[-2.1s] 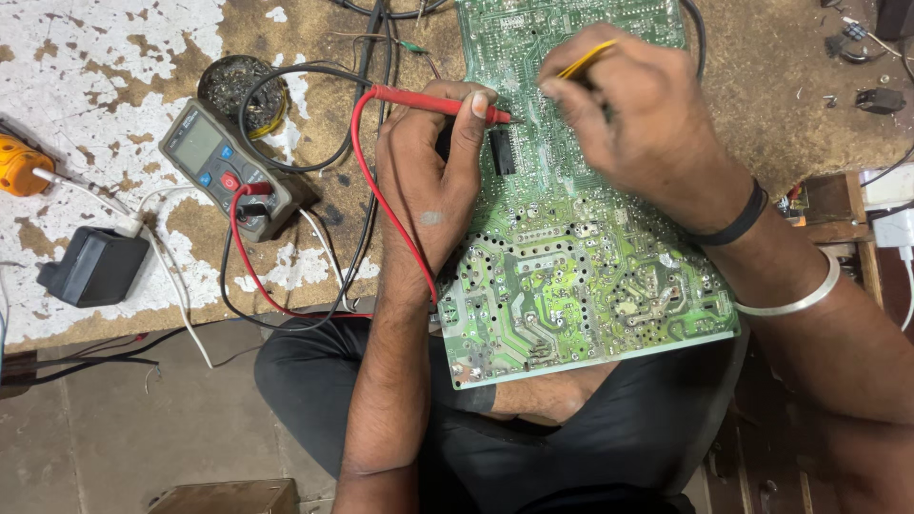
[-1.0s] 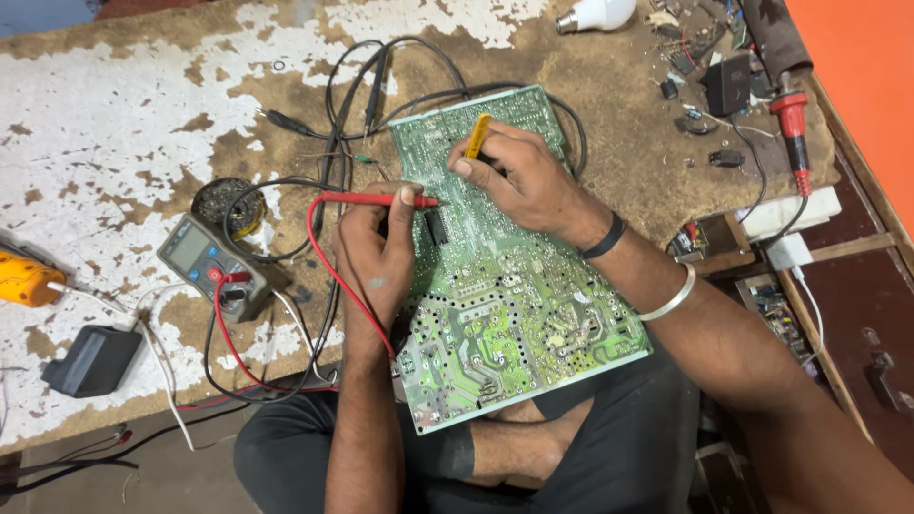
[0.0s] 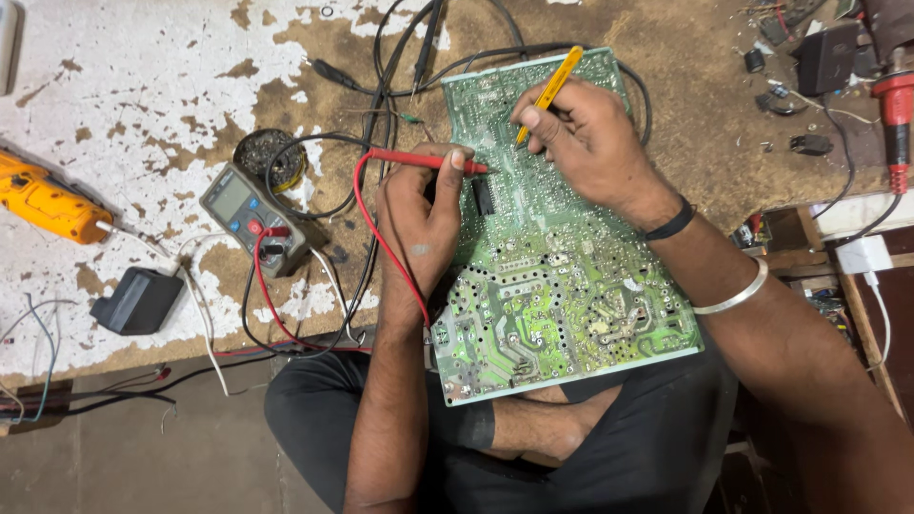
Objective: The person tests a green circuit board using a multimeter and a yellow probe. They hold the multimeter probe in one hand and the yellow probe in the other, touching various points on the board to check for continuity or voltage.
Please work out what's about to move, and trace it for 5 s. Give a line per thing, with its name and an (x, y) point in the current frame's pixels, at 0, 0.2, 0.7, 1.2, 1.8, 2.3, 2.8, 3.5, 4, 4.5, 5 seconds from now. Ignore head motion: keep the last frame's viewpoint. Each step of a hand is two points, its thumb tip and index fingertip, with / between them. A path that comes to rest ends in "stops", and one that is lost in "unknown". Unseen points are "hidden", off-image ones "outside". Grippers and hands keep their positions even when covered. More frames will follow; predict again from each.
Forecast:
yellow tweezers: (550, 94) (548, 86) (526, 93) (523, 113) (523, 112) (557, 119) (551, 198) (577, 118) (553, 125) (544, 129) (550, 123)
red multimeter probe: (426, 161) (426, 161) (427, 161) (433, 161) (430, 161) (432, 161) (432, 163) (431, 163) (442, 167) (441, 195) (439, 198)
left hand: (455, 154)/(463, 158) (456, 151)/(464, 155) (456, 153)/(466, 155) (462, 154)/(472, 156) (460, 153)/(469, 157) (462, 155)/(471, 159) (461, 154)/(471, 159) (463, 155)/(471, 160) (492, 174)/(480, 159) (492, 177)/(487, 176) (491, 177)/(487, 177)
right hand: (523, 116)/(516, 116) (523, 110)/(518, 114) (513, 100)/(511, 114) (516, 88)/(512, 111) (514, 98)/(516, 111) (525, 135)/(527, 135) (531, 177)/(533, 171) (593, 115)/(565, 125) (559, 106)/(549, 127) (541, 121)/(531, 134) (528, 136)/(527, 136)

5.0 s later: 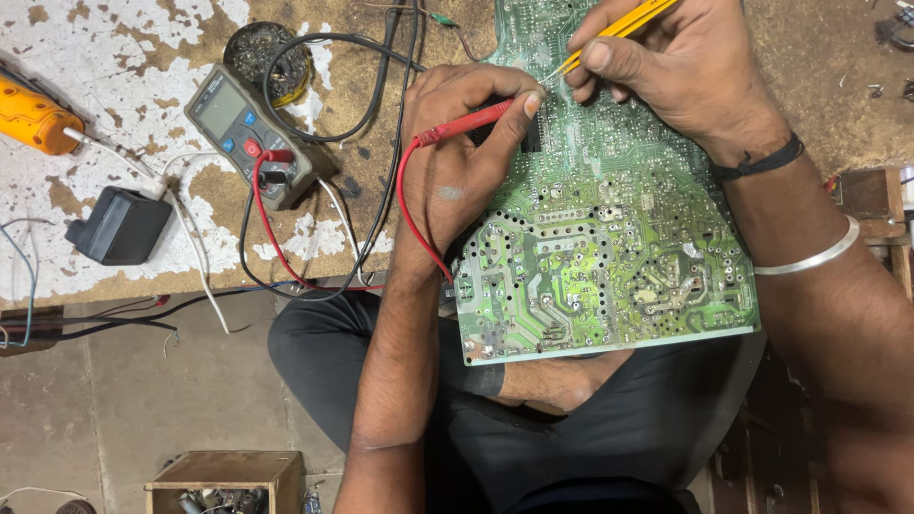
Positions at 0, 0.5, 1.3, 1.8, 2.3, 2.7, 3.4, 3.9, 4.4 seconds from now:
yellow tweezers: (617, 31) (605, 34) (595, 46) (597, 48) (604, 24) (606, 33) (650, 21) (616, 48) (641, 65)
left hand: (537, 99)/(531, 100) (539, 100)/(529, 101) (538, 98)/(526, 99) (537, 99)/(527, 98) (538, 101)/(529, 100) (538, 98)/(528, 98) (536, 95)/(528, 88) (540, 104)/(526, 98) (539, 97)/(511, 82)
right hand: (587, 48)/(584, 49) (619, 6)/(613, 32) (605, 6)/(601, 32) (613, 9)/(601, 30) (581, 39)/(606, 52) (602, 26)/(612, 42) (584, 67)/(599, 24) (572, 81)/(576, 53) (574, 82)/(562, 69)

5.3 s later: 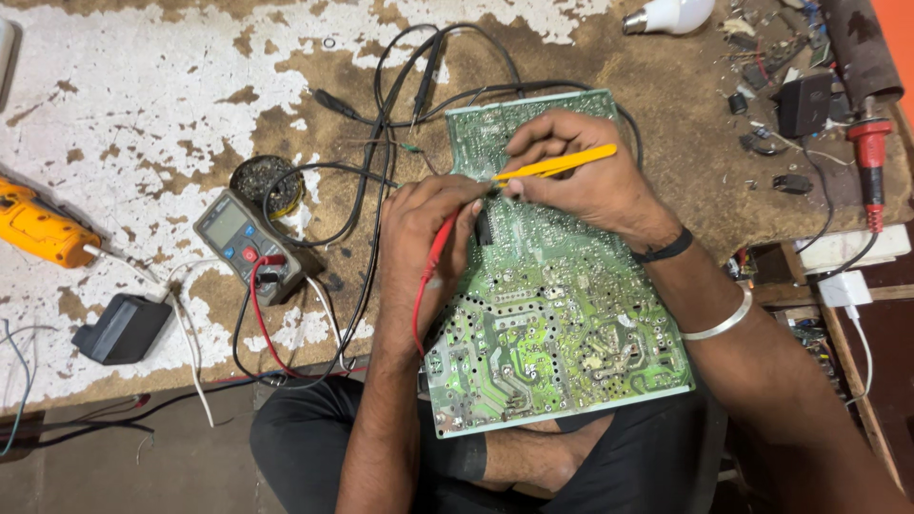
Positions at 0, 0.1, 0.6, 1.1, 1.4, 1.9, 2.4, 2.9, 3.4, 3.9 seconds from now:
yellow tweezers: (554, 164) (558, 158) (586, 148) (586, 151) (589, 151) (582, 158) (573, 152) (524, 138) (520, 145) (506, 143)
red multimeter probe: (441, 241) (445, 246) (453, 250) (454, 249) (455, 250) (460, 251) (470, 256) (473, 259) (476, 264) (477, 268)
green circuit board: (550, 260) (550, 257) (550, 249) stops
left hand: (476, 206)/(485, 187) (477, 207)/(486, 183) (480, 205)/(488, 190) (480, 203)/(488, 193) (481, 206)/(488, 194) (482, 210)/(489, 197) (486, 220)/(493, 202) stops
right hand: (514, 185)/(514, 151) (518, 173)/(521, 145) (539, 163)/(544, 147) (543, 168)/(548, 160) (545, 169)/(552, 163) (540, 183)/(541, 172) (527, 179)/(530, 166) (500, 171)/(499, 160) (499, 182)/(495, 168) (480, 187)/(475, 171)

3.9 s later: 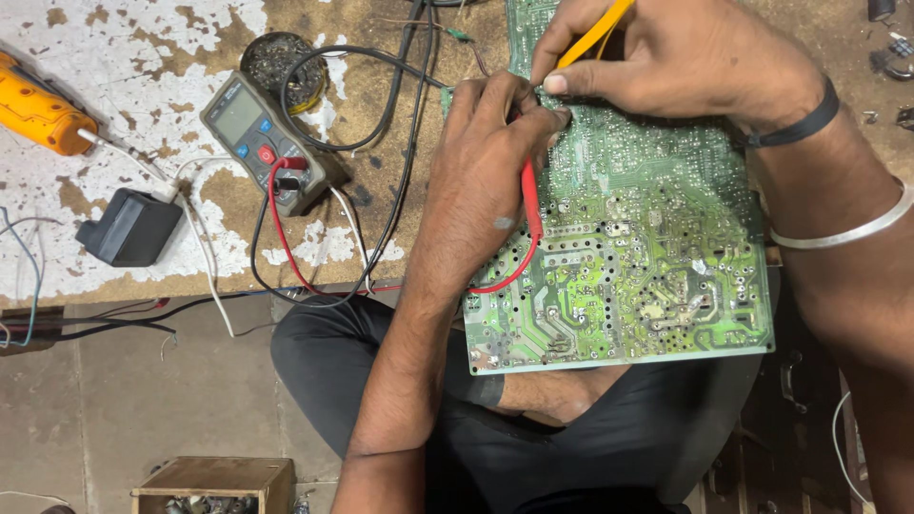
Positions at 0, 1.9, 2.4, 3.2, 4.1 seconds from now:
yellow tweezers: (594, 34) hidden (633, 73) (667, 89) (684, 100)
left hand: (548, 146)/(560, 115) (552, 147)/(563, 120) (587, 154)/(565, 76) (569, 136)/(557, 113) (586, 156)/(574, 133)
right hand: (550, 93)/(546, 71) outside (685, 27)/(621, 60) (691, 51)/(609, 81) (632, 117)/(617, 56)

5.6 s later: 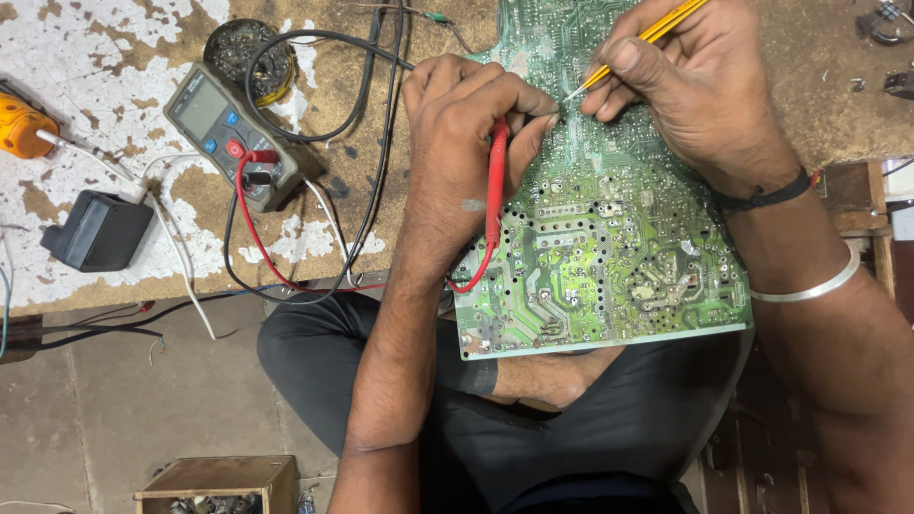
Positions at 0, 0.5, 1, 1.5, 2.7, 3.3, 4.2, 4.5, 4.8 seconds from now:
yellow tweezers: (640, 41) (657, 17) (650, 21) (645, 20) (638, 16) (531, 66) (533, 43) (575, 32) (551, 54)
red multimeter probe: (496, 174) (502, 174) (504, 174) (503, 175) (504, 176) (503, 177) (452, 154) stops
left hand: (558, 122)/(544, 116) (557, 125)/(541, 117) (558, 126)/(545, 113) (555, 126)/(545, 111) (554, 127)/(541, 113) (550, 126)/(537, 114) (477, 67)/(458, 34) (478, 77)/(465, 35) (483, 73)/(480, 66)
right hand: (614, 43)/(611, 61) (635, 18)/(625, 30) (621, 26)/(627, 29) (616, 26)/(623, 9) (601, 46)/(606, 22) (588, 102)/(583, 49) (543, 56)/(550, 34) (572, 39)/(571, 18) (543, 68)/(545, 45)

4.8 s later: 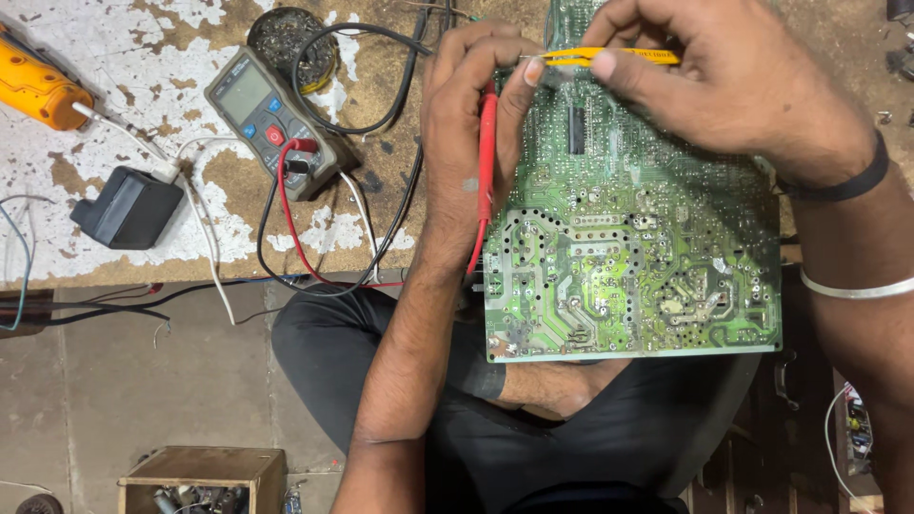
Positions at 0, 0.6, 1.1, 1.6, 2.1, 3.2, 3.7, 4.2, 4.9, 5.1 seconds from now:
yellow tweezers: (603, 57) (612, 54) (690, 20) (696, 52) (685, 51) hidden hidden (644, 61) (644, 10) (607, 46)
red multimeter probe: (487, 150) (487, 143) (492, 145) (491, 148) (492, 149) (491, 141) (487, 142) (519, 159) (521, 163) (523, 165)
left hand: (535, 69)/(531, 62) (535, 63)/(522, 86) (521, 56)/(505, 20) (522, 65)/(511, 27) (522, 64)/(511, 28) (520, 68)/(491, 14) (515, 70)/(491, 11) (536, 77)/(537, 36) (537, 82)/(540, 45) (554, 82)/(552, 46)
right hand: (594, 70)/(596, 48) (597, 70)/(598, 55) (716, 48)/(725, 40) (690, 75)/(709, 39) (683, 74)/(695, 41) unknown

